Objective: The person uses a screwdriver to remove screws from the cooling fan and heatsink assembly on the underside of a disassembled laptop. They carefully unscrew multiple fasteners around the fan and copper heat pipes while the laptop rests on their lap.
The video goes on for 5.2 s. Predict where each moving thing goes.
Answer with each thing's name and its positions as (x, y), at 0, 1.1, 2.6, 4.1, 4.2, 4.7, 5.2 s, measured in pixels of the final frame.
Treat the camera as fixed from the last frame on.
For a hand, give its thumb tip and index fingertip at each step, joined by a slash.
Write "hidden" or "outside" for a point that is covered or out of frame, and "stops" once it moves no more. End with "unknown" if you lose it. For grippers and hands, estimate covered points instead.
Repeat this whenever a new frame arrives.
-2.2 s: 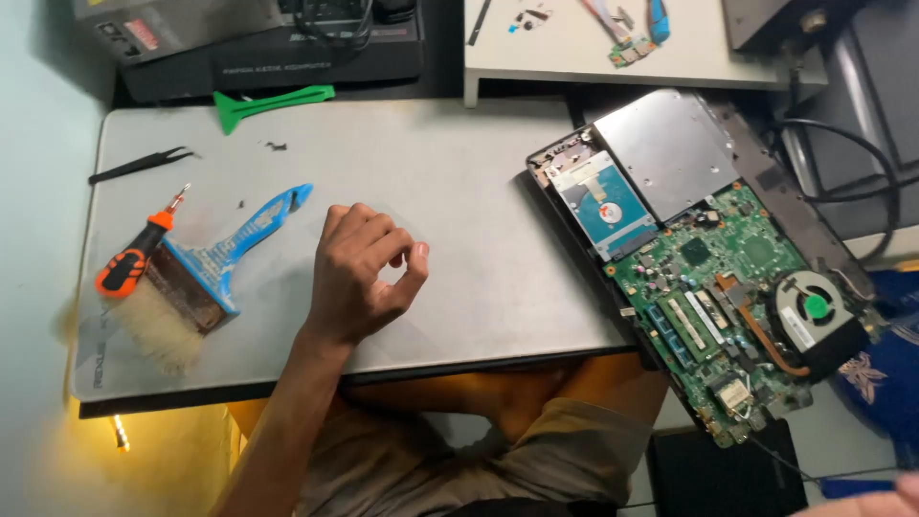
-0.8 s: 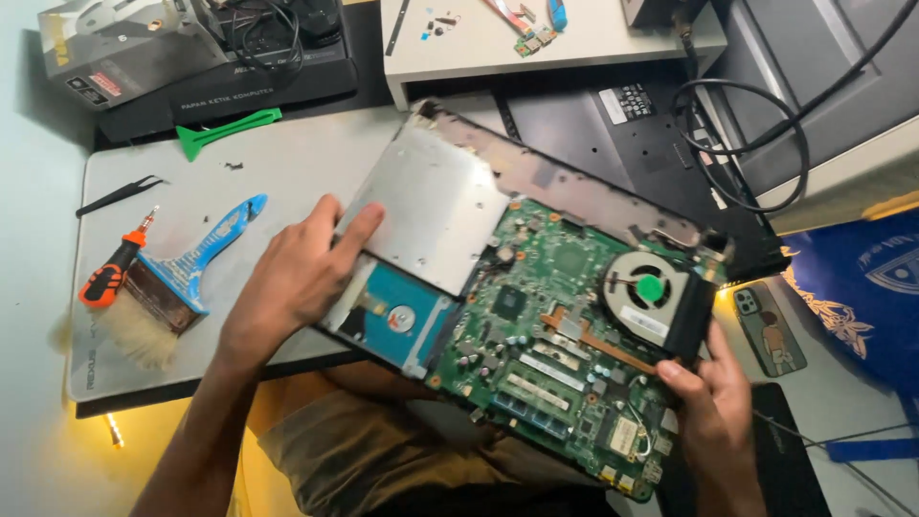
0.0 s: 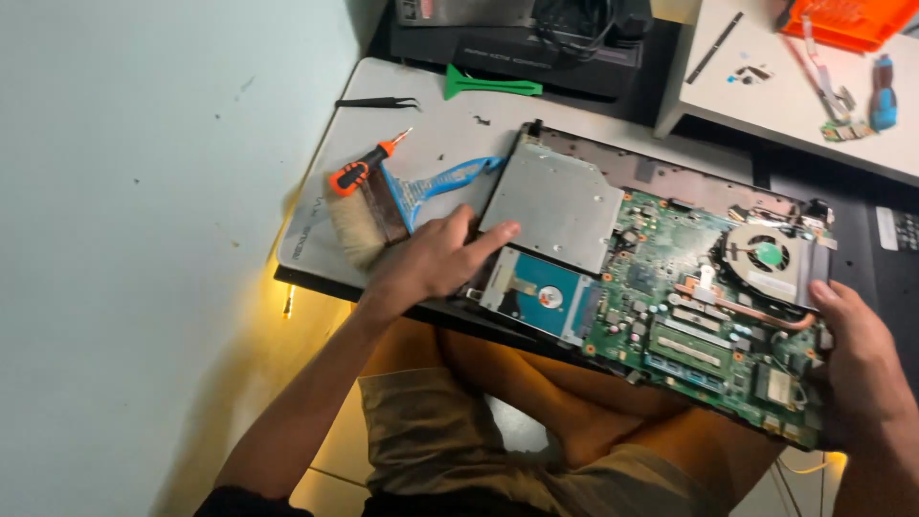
open laptop with exposed motherboard: (646, 273) (647, 255) (623, 240) (628, 253) stops
blue-handled paintbrush: (399, 198) (423, 168) (388, 160) stops
orange and black screwdriver: (365, 165) (343, 186) (347, 139) (347, 139) (347, 139) (347, 139) (341, 132)
left hand: (515, 226)/(474, 250) (441, 152)/(436, 132) (504, 104)/(504, 111) (488, 117)/(493, 109) (494, 110)/(496, 103) (488, 70)/(486, 74) (356, 137)/(351, 127)
right hand: (816, 288)/(787, 291) (774, 265)/(831, 245) (635, 282)/(653, 214) (661, 266)/(682, 218) (665, 265)/(685, 218) (667, 270)/(688, 223) (654, 279)/(674, 225)

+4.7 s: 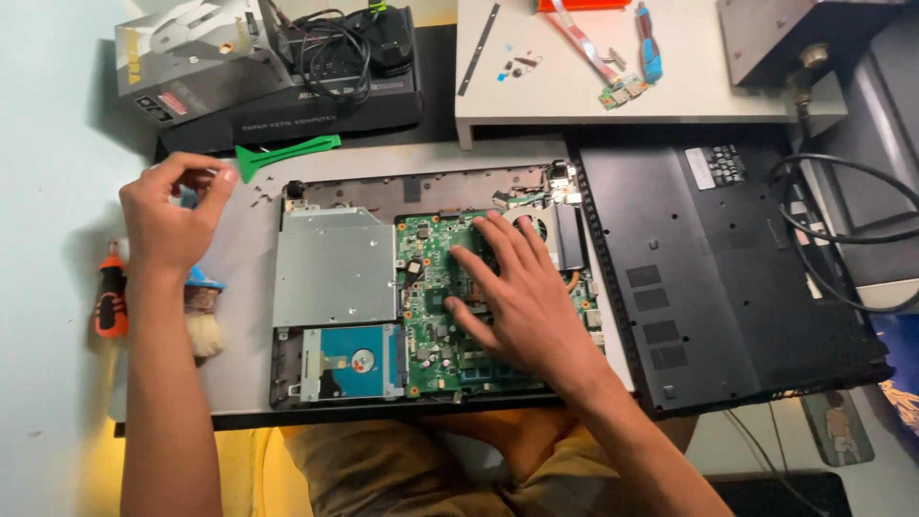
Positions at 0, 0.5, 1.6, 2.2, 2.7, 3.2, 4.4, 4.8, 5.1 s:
orange and black screwdriver: (111, 292) (96, 290) (433, 204) (481, 187) (492, 180) (539, 126) (549, 132) (566, 180) (560, 179)
left hand: (224, 174)/(224, 178) (87, 303)/(78, 295) (373, 159)/(373, 146) (354, 164)/(348, 175) (359, 178)/(353, 185) (419, 250)/(416, 218) (363, 185)/(355, 185) stops
right hand: (446, 304)/(452, 251) (441, 315)/(442, 257) (461, 175)/(463, 163) (470, 193)/(452, 165) (493, 187)/(469, 164) (535, 139)/(514, 112) (524, 144)/(531, 138) (541, 190)/(545, 181) (531, 185)/(546, 186)

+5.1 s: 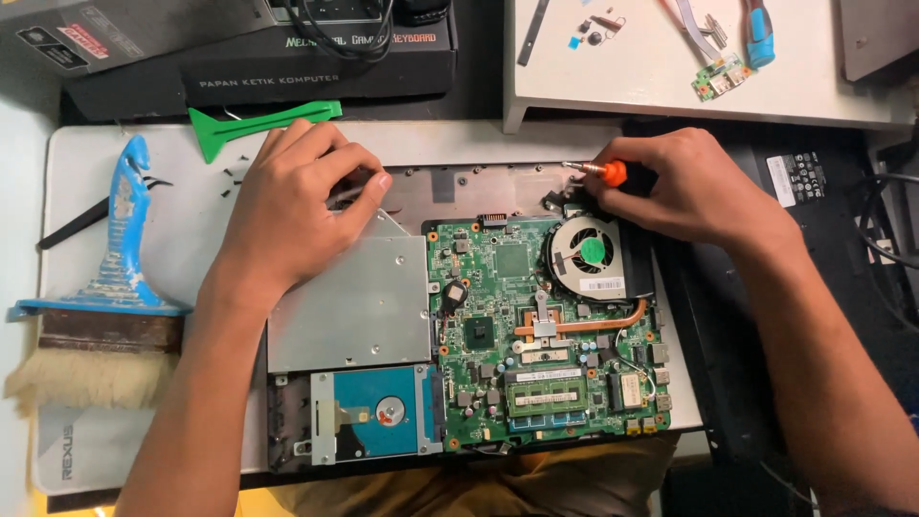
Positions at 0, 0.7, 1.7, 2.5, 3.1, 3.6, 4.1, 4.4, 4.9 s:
orange and black screwdriver: (617, 174) (642, 155) (727, 211) (808, 390) (774, 386) (840, 327) (610, 142) (594, 173) (640, 133)
left hand: (382, 177)/(375, 176) (379, 178)/(374, 180) (369, 166)/(367, 173) (361, 167)/(361, 178) (368, 170)/(363, 182) (369, 169)/(362, 185) (375, 174)/(367, 187) (503, 235)/(509, 190) (501, 227)/(496, 211)
right hand: (593, 186)/(608, 187) (604, 165)/(600, 157) (700, 213)/(683, 211) (739, 385)/(813, 369) (694, 392)/(804, 345) (776, 314)/(817, 273) (596, 165)/(614, 134) (575, 186)/(582, 158) (641, 134)/(646, 126)

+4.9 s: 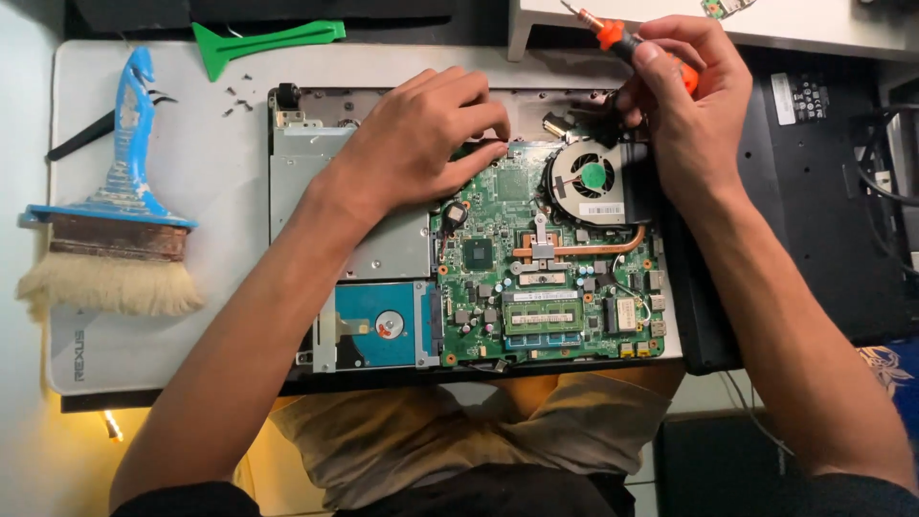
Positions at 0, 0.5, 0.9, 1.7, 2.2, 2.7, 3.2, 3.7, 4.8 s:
orange and black screwdriver: (639, 52) (652, 91) (625, 104) (601, 118) stops
left hand: (499, 156)/(494, 138) (530, 216)/(534, 196) (539, 210)/(529, 194) (550, 196)/(538, 194) (558, 197)/(542, 193) (551, 201)/(542, 192) (543, 201)/(546, 194) (527, 216)/(541, 197) (540, 200)/(535, 195)
right hand: (639, 51)/(644, 45) (673, 45)/(669, 49) (642, 61)/(639, 65) (610, 74)/(613, 74) (609, 75)/(613, 74) (607, 74)/(613, 74) (606, 76)/(610, 75) (604, 77)/(606, 79) (603, 79)/(604, 86)

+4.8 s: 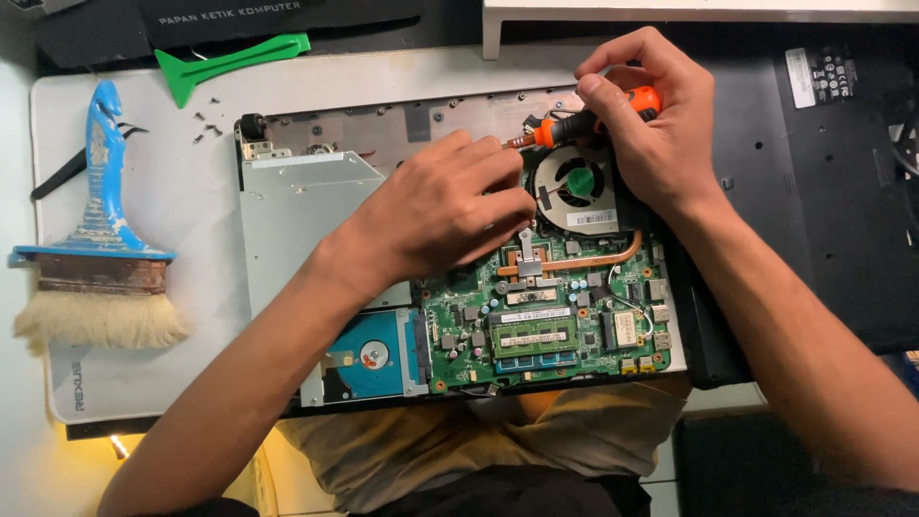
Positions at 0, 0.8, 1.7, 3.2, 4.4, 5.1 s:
left hand: (523, 210)/(516, 205) (533, 209)/(522, 207) (504, 175)/(497, 158) (520, 207)/(510, 194) (518, 205)/(510, 196) (511, 198)/(513, 184)

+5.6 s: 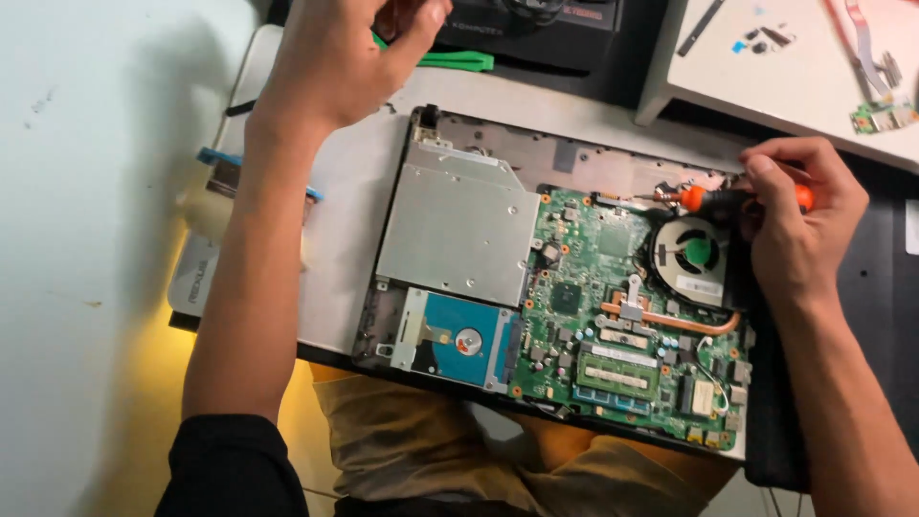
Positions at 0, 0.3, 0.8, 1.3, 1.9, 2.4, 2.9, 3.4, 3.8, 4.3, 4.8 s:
orange and black screwdriver: (725, 201) (726, 189) (814, 175) (796, 173) (782, 170) (812, 158) (819, 189) (854, 186) (828, 194) (800, 215) (818, 201)
right hand: (757, 155)/(751, 161) (745, 163)/(755, 159) (837, 150)/(876, 132) (825, 151)/(856, 134) (816, 146)/(837, 134) (851, 143)/(893, 123) (851, 147)/(831, 177) (901, 151)/(871, 176) (885, 159)/(855, 181) (857, 174)/(835, 192) (882, 159)/(855, 182)

